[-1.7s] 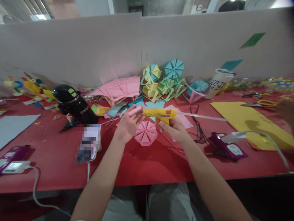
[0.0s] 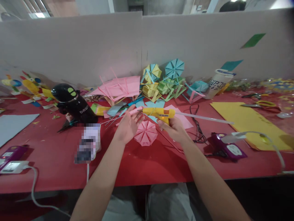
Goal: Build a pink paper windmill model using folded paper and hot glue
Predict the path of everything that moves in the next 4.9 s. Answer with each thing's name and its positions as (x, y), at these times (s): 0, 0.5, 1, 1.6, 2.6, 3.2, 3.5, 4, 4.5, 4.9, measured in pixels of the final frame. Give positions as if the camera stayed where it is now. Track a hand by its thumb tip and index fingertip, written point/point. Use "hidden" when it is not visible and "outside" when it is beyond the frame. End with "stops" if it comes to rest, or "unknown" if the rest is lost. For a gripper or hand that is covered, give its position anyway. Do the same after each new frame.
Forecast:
yellow hot glue gun: (159, 114) (180, 107) (181, 109) (182, 111) stops
pink folded paper wheel: (146, 133) (146, 133) (146, 133) (146, 133) (146, 133) (145, 134) (142, 129) stops
small pink paper tube: (136, 111) (124, 108) (141, 116) (145, 123) (149, 123) (146, 126) (154, 124) (154, 120) stops
left hand: (128, 108)/(138, 105) (119, 106)/(123, 105) (144, 125)/(130, 100) (146, 135)/(136, 101) (146, 131)/(140, 105) (141, 129)/(139, 132) (140, 122)/(137, 125) (138, 120)/(135, 122) (137, 121)/(134, 120) (143, 123)/(137, 119)
right hand: (158, 121)/(159, 123) (174, 112)/(175, 112) unknown

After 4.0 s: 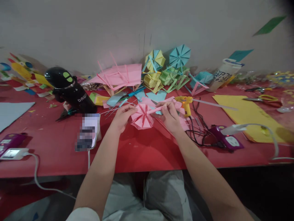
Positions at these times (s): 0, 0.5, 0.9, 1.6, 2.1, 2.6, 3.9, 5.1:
pink folded paper wheel: (143, 116) (143, 116) (144, 117) (143, 117) (144, 117) (143, 116) (146, 111) (152, 108)
small pink paper tube: (155, 110) (155, 110) (153, 111) (153, 112) (152, 112) (149, 113) hidden hidden
left hand: (139, 109)/(136, 112) (138, 111)/(135, 110) (144, 113)/(137, 109) (142, 112)/(138, 112) (143, 112)/(140, 111) (143, 112)/(139, 111) (133, 104)/(136, 103) (147, 115)/(146, 103)
right hand: (163, 106)/(163, 109) (163, 107)/(163, 109) (162, 107)/(161, 110) (162, 108)/(162, 111) (158, 109)/(158, 112) (153, 111)/(154, 115) (156, 109)/(157, 111) (158, 110)/(161, 109)

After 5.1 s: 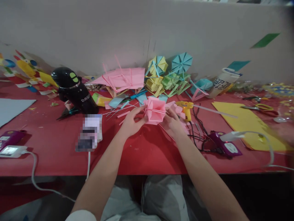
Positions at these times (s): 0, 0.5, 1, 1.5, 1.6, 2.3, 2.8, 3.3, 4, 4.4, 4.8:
pink folded paper wheel: (155, 111) (158, 112) (159, 112) (158, 115) (157, 117) (157, 119) (156, 116) (157, 112) (158, 112) (156, 113) (153, 113)
left hand: (149, 118)/(148, 107) (150, 119)/(151, 107) (145, 112)/(143, 103) (150, 118)/(148, 108) (149, 119)/(147, 108) (148, 121)/(147, 109) (147, 116)/(145, 108) (150, 116)/(149, 107) (149, 115)/(149, 106) (147, 114)/(148, 107) (145, 115)/(145, 108)

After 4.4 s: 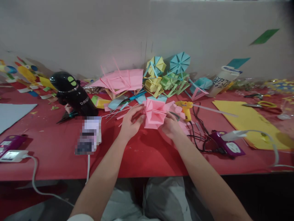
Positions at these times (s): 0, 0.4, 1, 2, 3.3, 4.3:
pink folded paper wheel: (155, 114) (151, 114) (146, 116) stops
left hand: (145, 116)/(146, 108) (144, 116)/(143, 109) (139, 117)/(141, 112) (138, 117)/(141, 115) (143, 117)/(139, 106) (145, 114)/(138, 109)
right hand: (156, 116)/(158, 113) (157, 115)/(159, 115) (152, 118)/(152, 115) (151, 119)/(152, 118) (152, 117)/(153, 115) (152, 115)/(154, 109)

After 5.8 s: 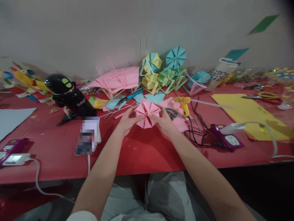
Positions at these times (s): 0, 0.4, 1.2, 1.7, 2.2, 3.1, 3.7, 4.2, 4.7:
pink folded paper wheel: (147, 114) (148, 116) (148, 116) (148, 115) (149, 112) (149, 113) (147, 114) (142, 110) (142, 112)
right hand: (148, 114)/(153, 104) (147, 116)/(151, 104) (148, 117)/(151, 104) (148, 118)/(152, 102) (151, 112)/(153, 104) (150, 114)/(152, 105) (149, 116)/(151, 104) (163, 105)/(165, 105) unknown

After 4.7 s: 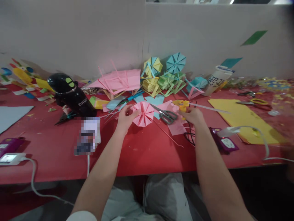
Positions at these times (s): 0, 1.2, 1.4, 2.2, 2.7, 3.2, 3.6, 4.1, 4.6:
pink folded paper wheel: (143, 114) (138, 114) (138, 114) (137, 113) (138, 112) (139, 110) stops
left hand: (140, 110)/(135, 107) (139, 106)/(135, 102) (138, 106)/(135, 102) (137, 105)/(132, 102) (133, 105)/(131, 101) (136, 106)/(130, 105) stops

